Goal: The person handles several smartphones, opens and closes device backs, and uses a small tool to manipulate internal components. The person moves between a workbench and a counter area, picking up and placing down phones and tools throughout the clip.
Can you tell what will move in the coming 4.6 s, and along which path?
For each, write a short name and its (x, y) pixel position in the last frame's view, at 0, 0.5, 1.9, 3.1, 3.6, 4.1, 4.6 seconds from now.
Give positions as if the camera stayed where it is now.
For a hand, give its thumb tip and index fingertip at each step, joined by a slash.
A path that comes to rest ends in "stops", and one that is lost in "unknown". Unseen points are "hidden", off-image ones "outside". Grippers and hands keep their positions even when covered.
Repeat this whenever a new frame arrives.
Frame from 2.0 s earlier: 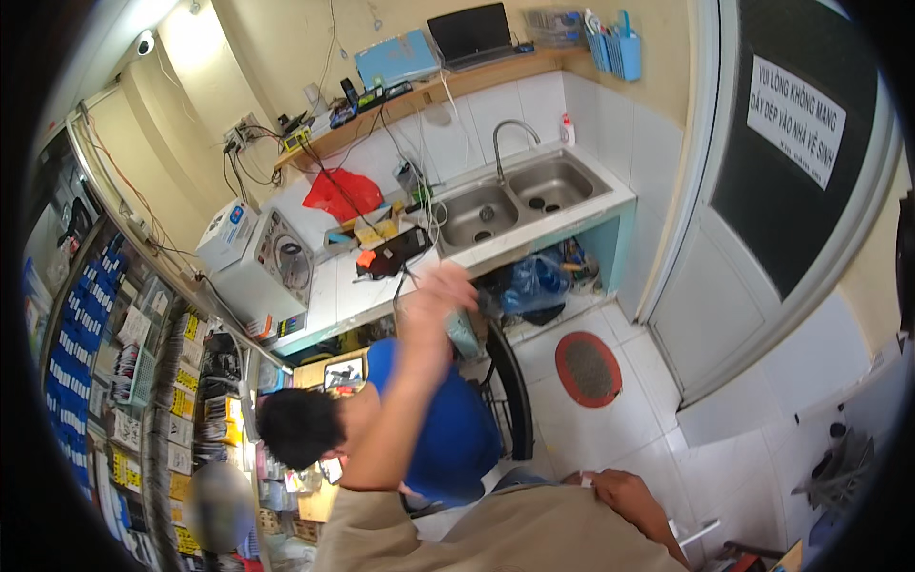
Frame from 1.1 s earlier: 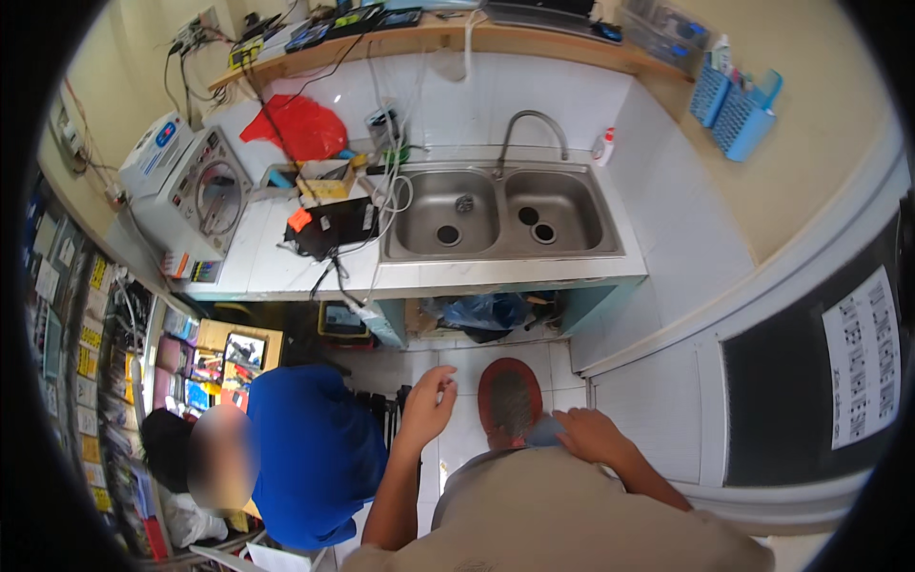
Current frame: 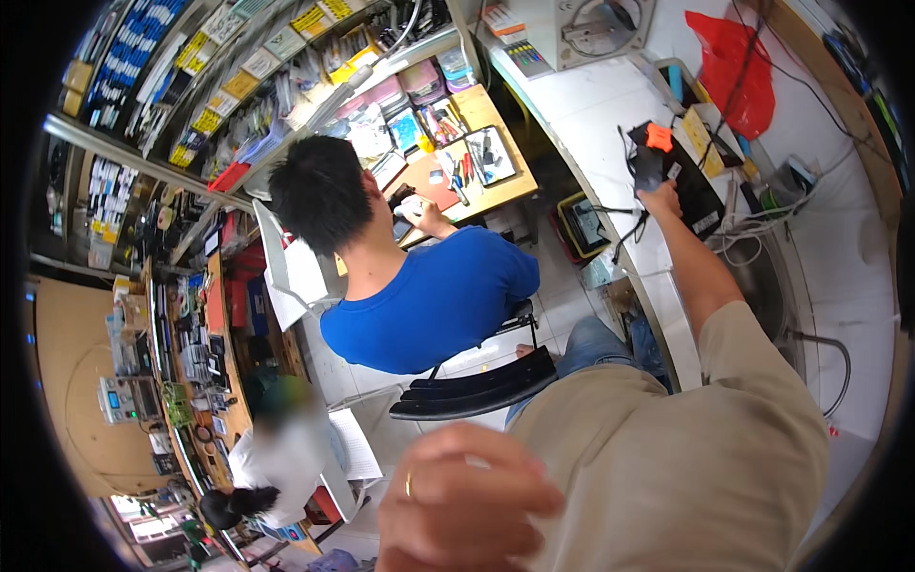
black smartphone with open back: (649, 167) (649, 167) (695, 99) (715, 89) (701, 86) (686, 76) (705, 80)
black charging cable: (629, 229) (629, 229) (667, 171) (703, 183) (693, 185) (683, 177) (672, 172)
left hand: (534, 554)/(505, 546) (556, 304)/(554, 304) (670, 140)/(661, 128) (700, 154)/(679, 130) (688, 151)/(674, 134) (686, 147)/(673, 131) (676, 136)/(674, 131)
right hand: (640, 195)/(668, 188) (649, 192)/(646, 193) (696, 164)/(697, 158) (730, 152)/(709, 159) (727, 161)/(714, 168) (706, 174)/(704, 166) (704, 173)/(708, 167)

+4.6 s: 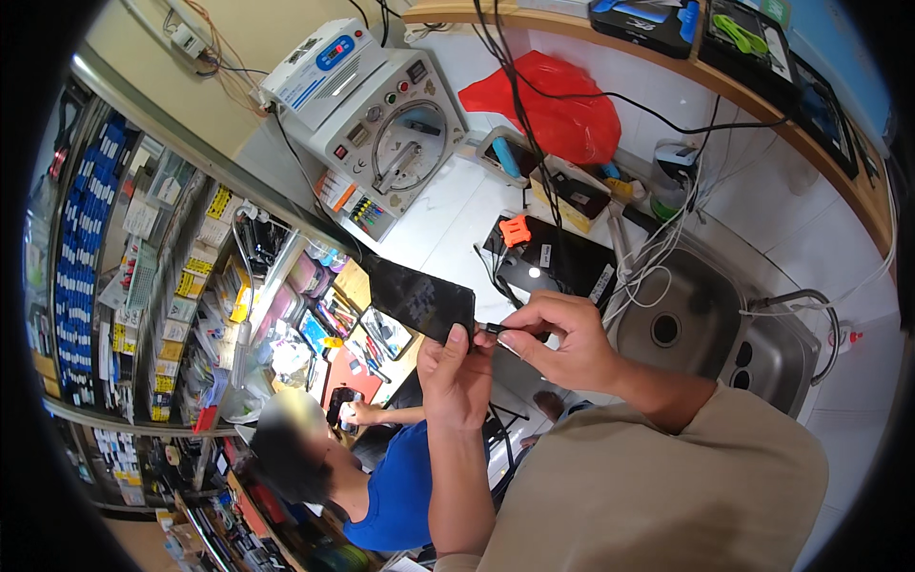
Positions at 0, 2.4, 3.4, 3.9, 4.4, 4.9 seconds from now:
black smartphone with open back: (420, 300) (377, 337) (421, 390) (319, 556) outside outside
black charging cable: (496, 329) (468, 351) (477, 393) (500, 358) (509, 414) hidden
left hand: (456, 329)/(456, 319) (431, 349)/(414, 335) (471, 394)/(454, 384) (361, 526)/(346, 522) outside outside

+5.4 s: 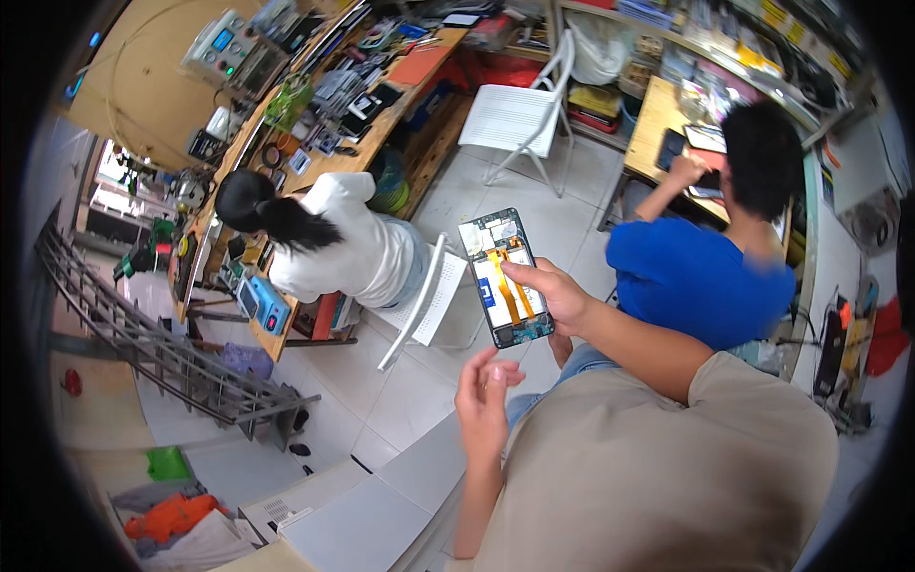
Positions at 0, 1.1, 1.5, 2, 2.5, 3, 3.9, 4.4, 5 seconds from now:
black smartphone with open back: (506, 277) (459, 129) (443, 120) (416, 119) (386, 123) (408, 86) (420, 90) (377, 127) (378, 125)
white box with blue-labelled phone part on top: (366, 107) (366, 107) (366, 107) (366, 107) (366, 107) (366, 107) (350, 132) (364, 126) (398, 72)
left hand: (503, 371)/(499, 356) (460, 143)/(461, 145) (443, 122)/(443, 125) (419, 120)/(421, 123) (385, 124)/(388, 125) (382, 147)/(381, 155) (372, 169)/(368, 172) (390, 162)/(386, 167) (389, 132)/(394, 135)
right hand: (507, 263)/(485, 277) (461, 129)/(456, 134) (449, 92)/(448, 100) (448, 93)/(452, 94) (409, 95)/(409, 100) (408, 82)/(406, 84) (421, 86)/(418, 89) (377, 121)/(383, 120) (418, 73)/(414, 75)

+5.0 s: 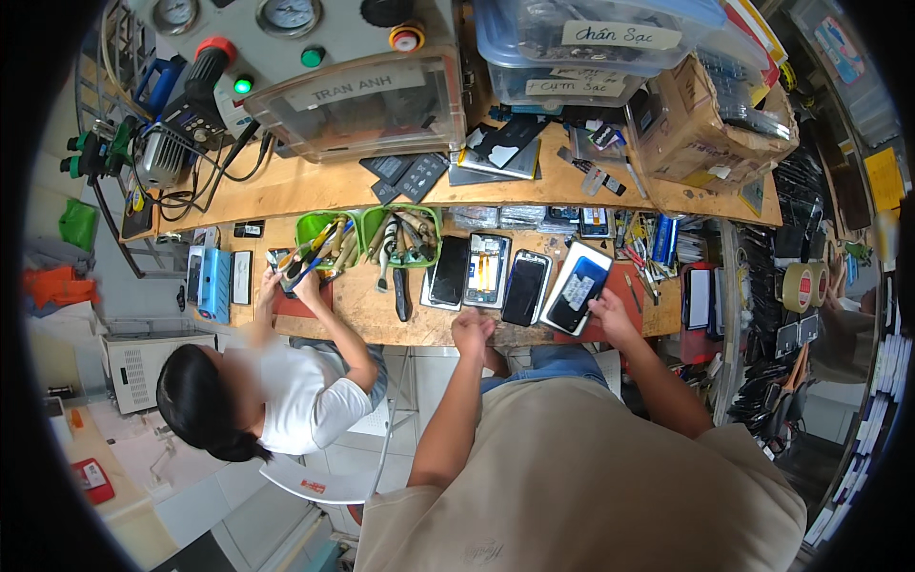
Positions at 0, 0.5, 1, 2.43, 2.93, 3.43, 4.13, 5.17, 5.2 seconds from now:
black smartphone with open back: (486, 269) (480, 278) (376, 292) (276, 236) stops
white box with blue-labelled phone part on top: (576, 287) (567, 284) (488, 276) (478, 272) stops
flat white box holding a phone frame: (486, 272) (480, 281) (378, 297) (276, 238) stops
left hand: (477, 307)/(478, 312) (461, 319)/(468, 320) (373, 321)/(380, 317) (448, 405)/(441, 409) (445, 386)/(447, 386) (451, 377)/(451, 378) (445, 391)/(445, 391) (413, 370)/(398, 346) (396, 335)/(374, 313)
right hand: (589, 302)/(586, 290) (581, 297)/(578, 289) (510, 282)/(506, 275) outside unknown

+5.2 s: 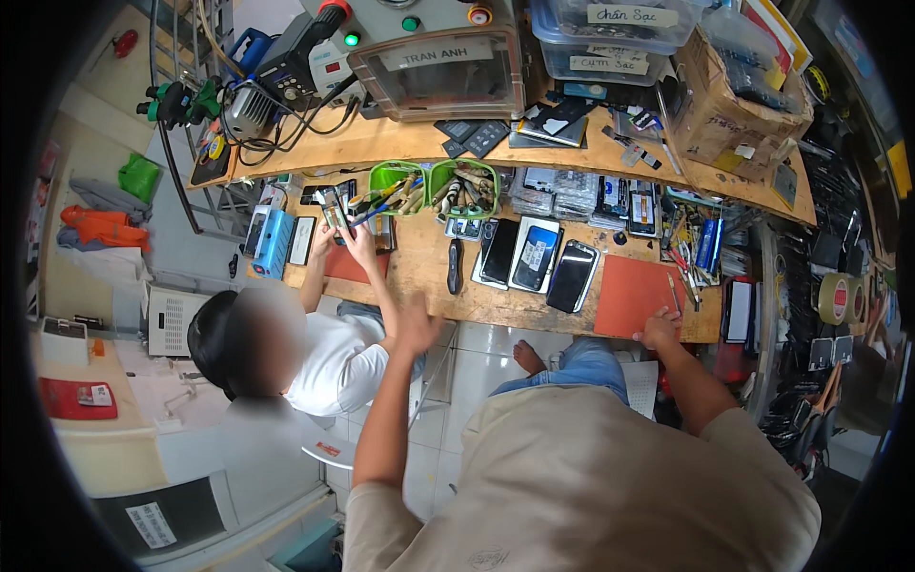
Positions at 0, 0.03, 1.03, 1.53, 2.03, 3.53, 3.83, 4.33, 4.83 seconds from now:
open-back smartphone with orange flex cable: (333, 212) (333, 212) (333, 212) (333, 212) (333, 212) (636, 342) (658, 342) (663, 305) (583, 277)
silver-backed phone screen panel: (382, 233) (382, 233) (382, 233) (382, 233) (382, 233) (540, 281) (588, 267) (575, 257) (570, 245)
left hand: (454, 333)/(443, 310) (444, 298)/(426, 276) (464, 371)/(466, 369) (455, 348)/(462, 352) (418, 254)/(413, 248) (504, 266)/(508, 274) (550, 258)/(557, 267) (544, 278)/(549, 280) (572, 326)/(568, 314)
right hand: (633, 338)/(663, 310) (633, 338)/(662, 310) (568, 281)/(587, 272) (595, 303)/(594, 293) (644, 373)/(642, 376) (634, 340)/(615, 357) (650, 352)/(629, 366) (655, 324)/(640, 340) (593, 280)/(585, 292)

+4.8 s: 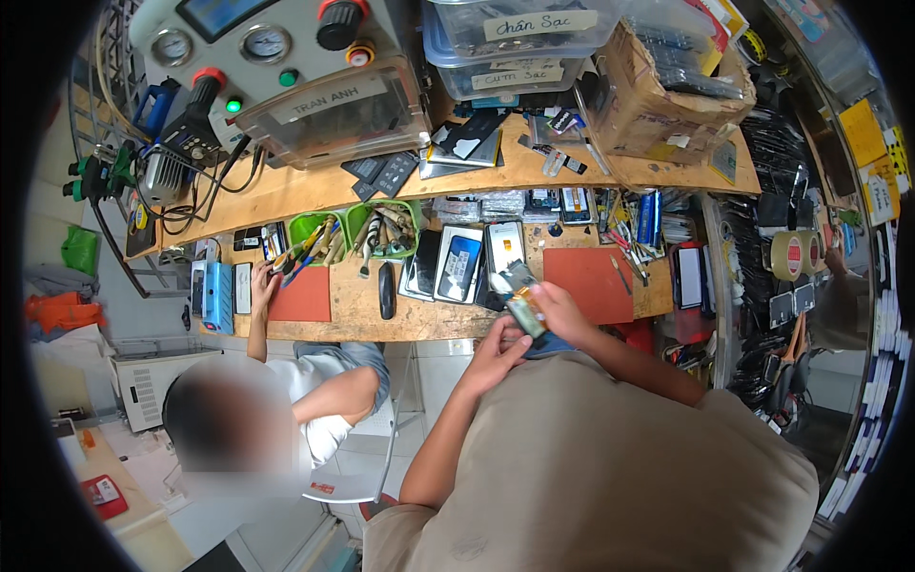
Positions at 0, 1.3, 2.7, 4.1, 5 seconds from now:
open-back smartphone with orange flex cable: (520, 300) (416, 444) (462, 571) outside outside
left hand: (521, 336)/(515, 323) (438, 506)/(404, 498) outside outside outside
right hand: (534, 286)/(529, 297) (425, 493)/(402, 491) outside outside outside

